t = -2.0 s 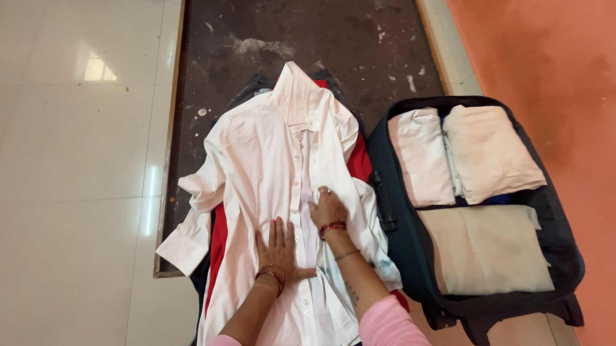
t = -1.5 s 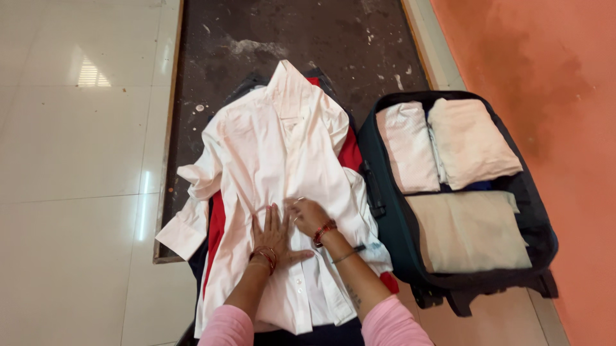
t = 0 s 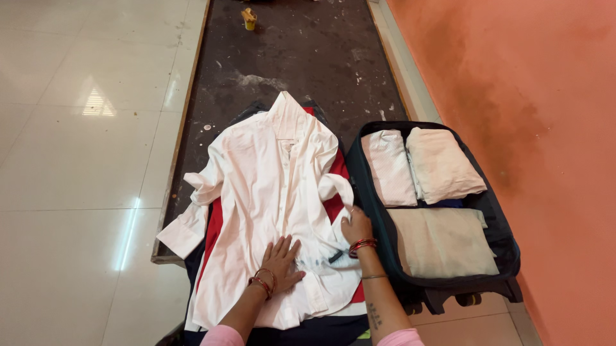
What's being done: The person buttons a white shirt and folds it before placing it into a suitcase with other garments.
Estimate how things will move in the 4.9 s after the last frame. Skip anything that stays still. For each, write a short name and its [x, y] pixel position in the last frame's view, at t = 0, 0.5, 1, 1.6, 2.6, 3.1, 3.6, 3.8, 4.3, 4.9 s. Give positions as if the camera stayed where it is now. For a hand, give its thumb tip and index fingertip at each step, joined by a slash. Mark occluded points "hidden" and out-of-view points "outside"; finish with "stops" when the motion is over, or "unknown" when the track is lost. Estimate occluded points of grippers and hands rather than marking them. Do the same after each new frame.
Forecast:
left hand: [301, 275]/[296, 242] [306, 256]/[291, 262] [273, 253]/[271, 256] [299, 241]/[294, 252] [302, 297]/[302, 280] [302, 292]/[303, 285] [294, 284]/[302, 269] [305, 295]/[302, 282] [310, 298]/[298, 269] [257, 243]/[240, 231]
right hand: [343, 217]/[347, 205] [390, 159]/[407, 138] [301, 243]/[297, 225] [321, 229]/[314, 231] [311, 209]/[329, 187] [294, 236]/[306, 211] [352, 222]/[325, 225] [361, 213]/[329, 223] [370, 224]/[334, 224] [293, 254]/[304, 228]

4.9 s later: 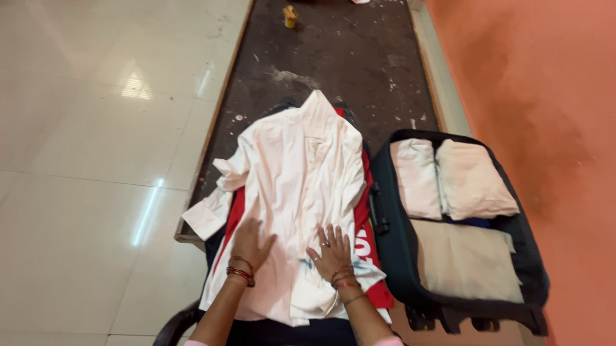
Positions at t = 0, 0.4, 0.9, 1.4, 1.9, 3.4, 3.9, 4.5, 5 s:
left hand: [275, 236]/[259, 221] [216, 229]/[187, 216] [218, 231]/[200, 222] [215, 234]/[202, 225] [219, 233]/[200, 212] [296, 230]/[278, 197] [295, 233]/[283, 195] [298, 284]/[278, 235] [294, 303]/[274, 243]
right hand: [308, 251]/[322, 227] [308, 253]/[323, 228] [308, 252]/[323, 228] [309, 252]/[324, 228] [308, 249]/[323, 226] [306, 253]/[322, 228] [306, 251]/[321, 227] [306, 256]/[321, 230] [309, 287]/[325, 250]

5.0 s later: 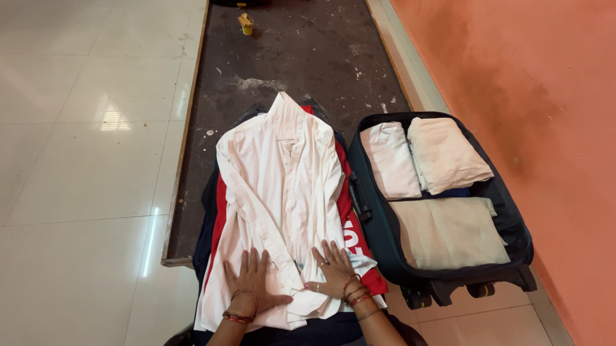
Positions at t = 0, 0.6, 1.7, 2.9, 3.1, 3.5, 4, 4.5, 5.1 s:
left hand: [291, 306]/[262, 250] [298, 290]/[264, 245] [317, 271]/[303, 250] [314, 265]/[306, 229] stops
right hand: [305, 287]/[315, 247] [312, 304]/[322, 260] [316, 268]/[332, 235] [296, 159]/[303, 143] [293, 149]/[301, 134] [301, 141]/[304, 139] [298, 128]/[299, 126] [295, 160]/[307, 139] [295, 173]/[302, 151]

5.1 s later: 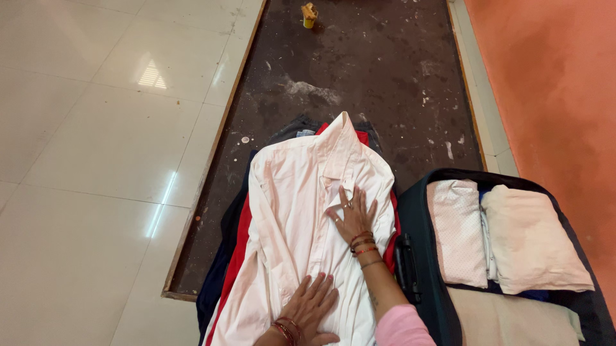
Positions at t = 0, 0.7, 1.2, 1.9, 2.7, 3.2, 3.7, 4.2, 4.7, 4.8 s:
white long-sleeved button-up shirt: [313, 254] [313, 252] [307, 258] [307, 258] [307, 258] [307, 258] [304, 251] [297, 247] [305, 248] [305, 248]
left hand: [338, 340]/[334, 289] [333, 331]/[334, 288] [338, 343]/[333, 289] outside/[336, 292] [329, 329]/[310, 284] [332, 215]/[323, 194] [341, 185]/[336, 163] [324, 166]/[308, 160] [339, 189]/[324, 165] [345, 212]/[336, 182]
right hand: [328, 210]/[342, 186] [318, 203]/[326, 178] [339, 263]/[360, 236] [340, 345]/[351, 304] [336, 276]/[356, 247] stops

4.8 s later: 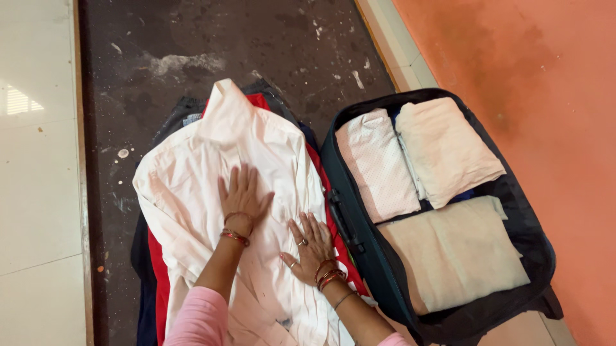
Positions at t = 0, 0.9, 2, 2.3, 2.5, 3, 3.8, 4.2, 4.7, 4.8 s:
left hand: [269, 189]/[249, 163] [289, 341]/[255, 280] outside/[211, 338] outside outside/[245, 318] outside/[286, 336] outside/[274, 305] outside/[269, 314] outside/[268, 321] outside/[267, 321]
right hand: [283, 254]/[293, 219] [280, 252]/[289, 219] [307, 334]/[319, 281] outside/[328, 300] outside/[327, 308] outside/[320, 298] outside/[305, 308] outside/[323, 297] outside/[326, 293] outside/[325, 293]

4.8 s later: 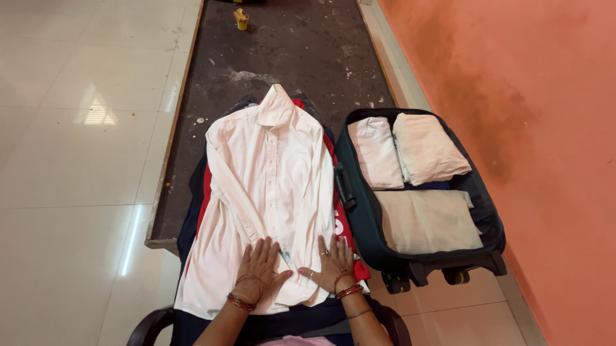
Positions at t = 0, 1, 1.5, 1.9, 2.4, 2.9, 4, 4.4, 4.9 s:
folded pinkish-white textured garment: [376, 153] [376, 153] [376, 153] [376, 153] [376, 153] [376, 153] [365, 153] [374, 148] [342, 177]
left hand: [291, 272]/[274, 242] [292, 270]/[275, 242] [288, 264]/[273, 260] [312, 263]/[303, 237] [311, 269]/[299, 241] [361, 254]/[355, 218] [391, 225]/[383, 204] [397, 197]/[391, 176] [322, 186]/[329, 193]
right hand: [298, 271]/[322, 235] [300, 269]/[323, 234] [301, 270]/[331, 236] [303, 273]/[323, 235] [327, 265]/[331, 247] [391, 234]/[392, 215] [371, 183]/[396, 168] [385, 170]/[385, 165] [326, 218]/[318, 202]

